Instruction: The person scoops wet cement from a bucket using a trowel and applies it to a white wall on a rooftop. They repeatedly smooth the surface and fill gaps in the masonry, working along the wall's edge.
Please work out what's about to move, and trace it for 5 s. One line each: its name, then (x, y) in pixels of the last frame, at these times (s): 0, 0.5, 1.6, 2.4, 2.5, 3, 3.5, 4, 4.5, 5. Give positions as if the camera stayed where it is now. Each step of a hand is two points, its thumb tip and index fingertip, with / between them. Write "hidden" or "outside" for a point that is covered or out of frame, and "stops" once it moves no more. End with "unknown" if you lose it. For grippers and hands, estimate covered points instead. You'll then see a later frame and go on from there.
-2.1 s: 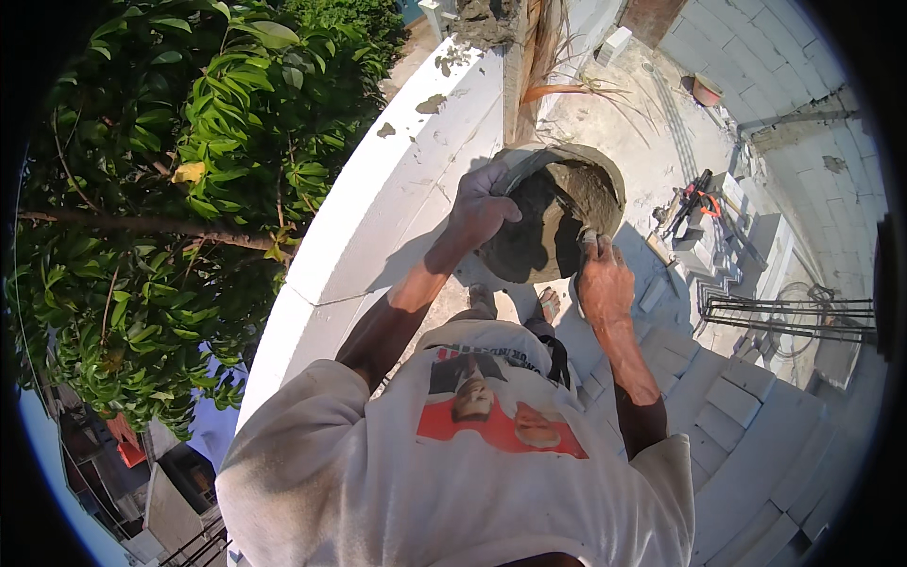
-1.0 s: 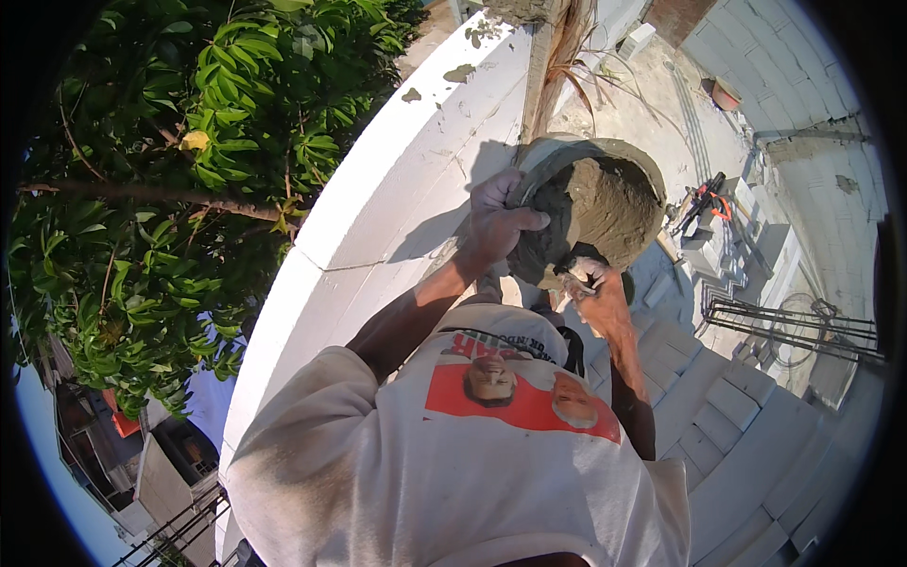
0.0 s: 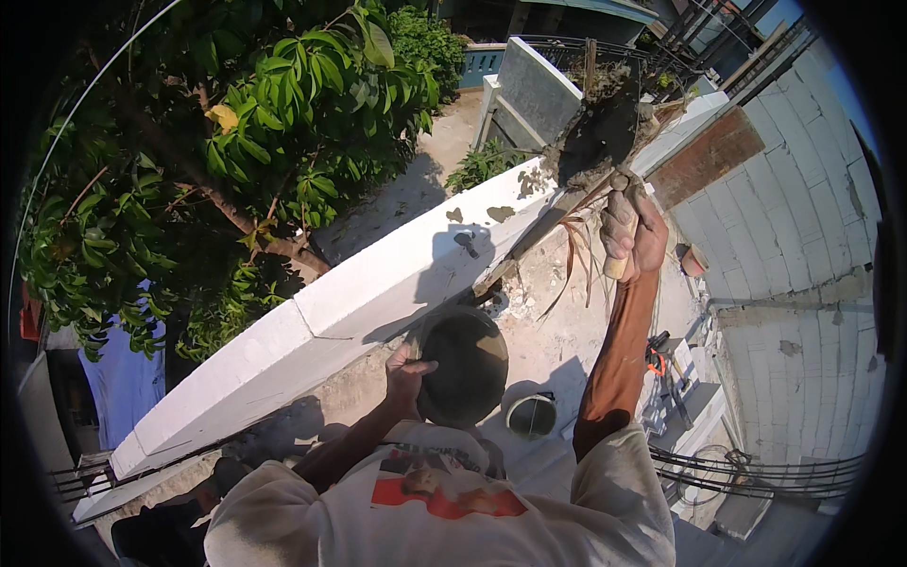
trowel with wooden handle: (612, 167) (534, 387) (573, 360) (526, 398) (524, 392) (501, 361) (626, 179) (536, 395) (558, 383) (533, 376)
cement bucket: (456, 364) (508, 342) (551, 349) (570, 367) (565, 358) (472, 371) (444, 371) (417, 376) (331, 439) (312, 438)
left hand: (436, 366)/(434, 354) (481, 340)/(486, 315) (520, 356)/(511, 346) (531, 361)/(534, 346) (532, 347)/(533, 333) (444, 347)/(444, 341) (425, 369)/(421, 359) (407, 385)/(397, 382) (329, 460)/(327, 460) (355, 463)/(352, 461)
right hand: (641, 193)/(620, 181) (555, 410)/(556, 385) (571, 393)/(581, 377) (524, 418)/(525, 418) (523, 413)/(526, 418) (519, 403)/(516, 404) (651, 227)/(622, 212) (546, 396)/(536, 402) (551, 379)/(545, 388) (550, 371)/(547, 381)

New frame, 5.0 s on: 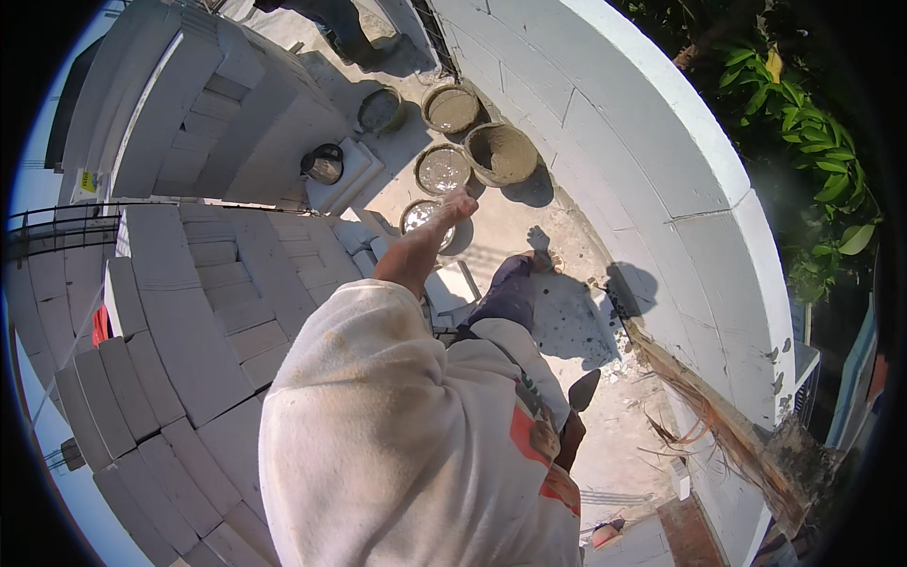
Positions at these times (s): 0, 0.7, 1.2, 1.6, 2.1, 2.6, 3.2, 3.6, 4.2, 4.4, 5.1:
trowel with wooden handle: (580, 400) (655, 431) (765, 455) (772, 438) (795, 417) (798, 446) (809, 443) (794, 414) (792, 426) (816, 425) (797, 409)
cement bucket: (500, 155) (512, 227) hidden hidden hidden hidden hidden hidden hidden hidden hidden
left hand: (471, 203)/(471, 198) (526, 280)/(521, 275) (556, 258)/(559, 258) (557, 250)/(553, 244) (564, 240)/(560, 238) (569, 235)/(561, 229) stops
right hand: (584, 417)/(573, 413) (636, 443)/(629, 435) (755, 472)/(749, 471) (758, 455)/(757, 448) (790, 426)/(793, 412) (791, 453)/(794, 444) (792, 452)/(795, 436) (780, 431)/(786, 421) (782, 436)/(786, 422) (810, 440)/(816, 421) (790, 410)/(795, 397)

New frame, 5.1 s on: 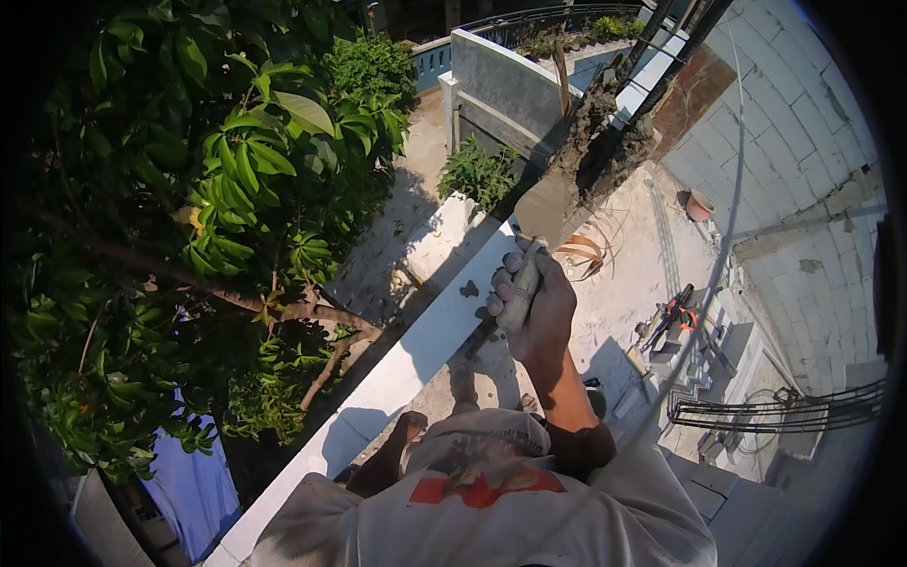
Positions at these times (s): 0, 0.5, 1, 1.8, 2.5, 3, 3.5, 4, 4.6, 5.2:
trowel with wooden handle: (537, 234) (525, 236) (539, 234) (599, 165) (556, 170) (548, 334) (569, 297) (552, 284) (553, 284) (549, 296)
right hand: (542, 254)/(523, 242) (517, 235)/(506, 238) (521, 235)/(512, 235) (583, 149)/(582, 148) (520, 170)/(511, 170) (547, 372)/(540, 357) (555, 302)/(550, 307) (534, 283)/(527, 288) stops

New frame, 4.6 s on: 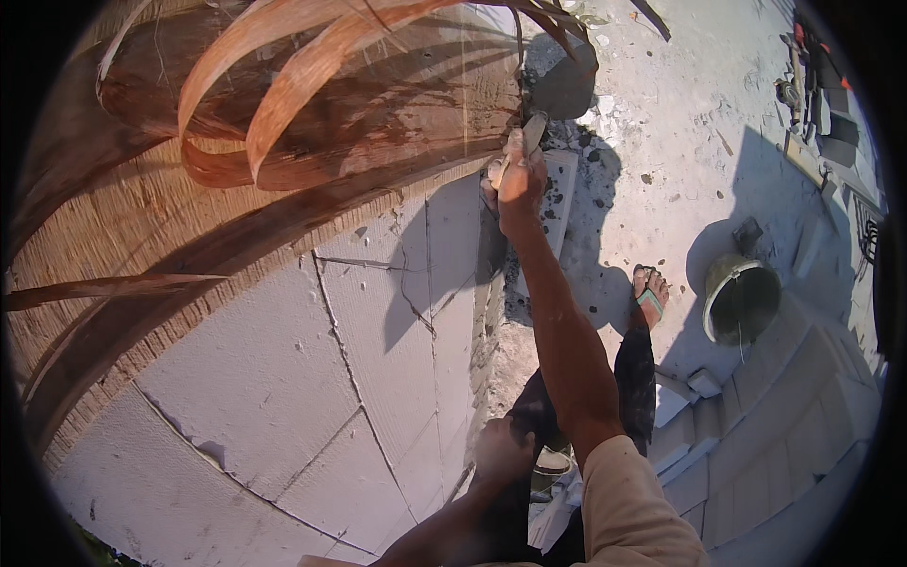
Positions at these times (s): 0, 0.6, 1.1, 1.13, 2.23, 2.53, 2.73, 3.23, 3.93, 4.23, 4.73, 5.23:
trowel with wooden handle: (548, 111) (565, 136) (521, 131) (545, 126) (460, 103) (456, 119) (438, 102) (502, 161) (552, 213) (620, 257) (557, 372) (643, 348)
left hand: (533, 436)/(510, 419) (528, 437)/(506, 419) (528, 436)/(507, 419) (528, 436)/(507, 419) (529, 435)/(508, 419) (528, 433)/(508, 415) (529, 434)/(508, 416) (529, 438)/(508, 420) (564, 445)/(541, 431) (579, 457)/(561, 448) (587, 469)/(577, 460) (586, 472)/(587, 469)
right hand: (485, 152)/(480, 163) (506, 149)/(494, 164) (519, 143)/(503, 163) (529, 140)/(510, 160) (433, 181)/(442, 163) (427, 171)/(427, 171) (397, 220)/(398, 185) (454, 187)/(464, 173) (547, 277)/(547, 278) (632, 294)/(640, 298) (590, 384)/(593, 367) (650, 386)/(653, 380)

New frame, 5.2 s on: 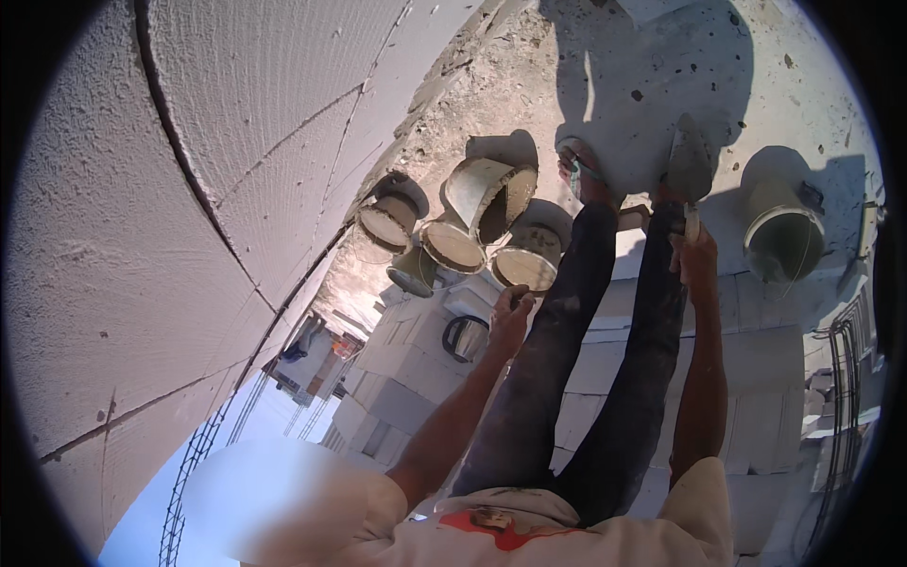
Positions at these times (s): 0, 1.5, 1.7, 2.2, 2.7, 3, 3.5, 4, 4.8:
trowel with wooden handle: (690, 187) (731, 234) (751, 251) (755, 275) (777, 298) (815, 202) hidden (865, 367) hidden
cement bucket: (527, 264) (521, 267) (528, 245) (698, 166) hidden outside outside (663, 402) (587, 497)
left hand: (531, 296)/(529, 289) (501, 317)/(493, 326) (516, 314)/(506, 321) (646, 196)/(632, 196) unknown
right hand: (674, 235)/(677, 230) (723, 281)/(734, 252) (737, 298)/(745, 281) (732, 324)/(732, 325) (749, 332)/(743, 331) (783, 244)/(777, 237) unknown

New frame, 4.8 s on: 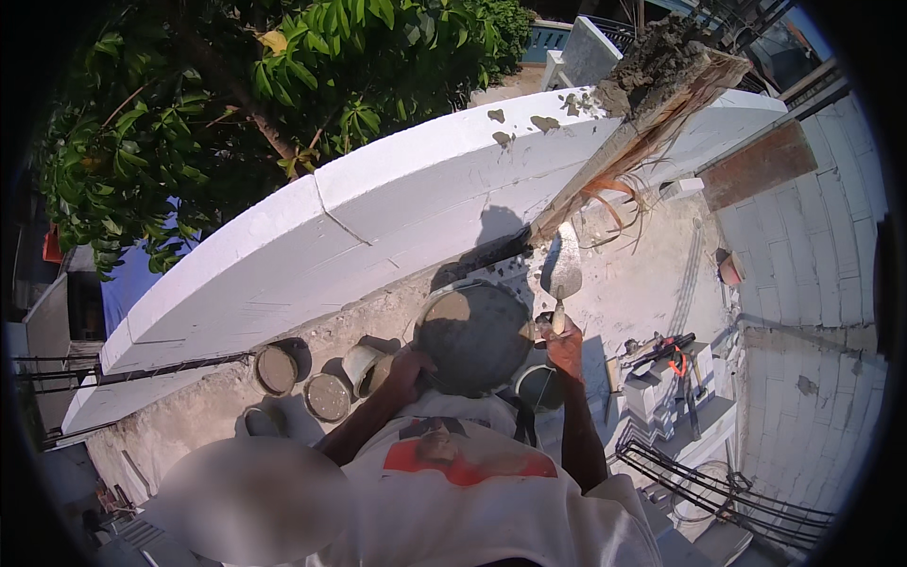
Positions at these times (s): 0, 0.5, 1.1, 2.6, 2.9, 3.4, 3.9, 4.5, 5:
trowel with wooden handle: (561, 288) (559, 298) (515, 336) (560, 279) (531, 298) (526, 328) (533, 265) (617, 144) (530, 296)
cement bucket: (473, 337) (478, 319) (473, 312) (486, 310) (490, 313) (484, 302) (471, 307) (483, 304) (486, 308)
left hand: (428, 363)/(430, 351) (440, 347)/(444, 332) (440, 341)/(440, 328) (449, 348)/(450, 344) (454, 344)/(452, 339) (449, 334)/(449, 320) (448, 341)/(448, 326) (451, 338)/(451, 334) (452, 340)/(455, 335)
right hand: (539, 323)/(541, 320) (585, 323)/(588, 306) (505, 346)/(517, 333) (582, 300)/(588, 288) (532, 309)/(539, 309) (519, 331)/(530, 328) (569, 288)/(572, 292) (635, 181)/(637, 176) (531, 300)/(536, 298)

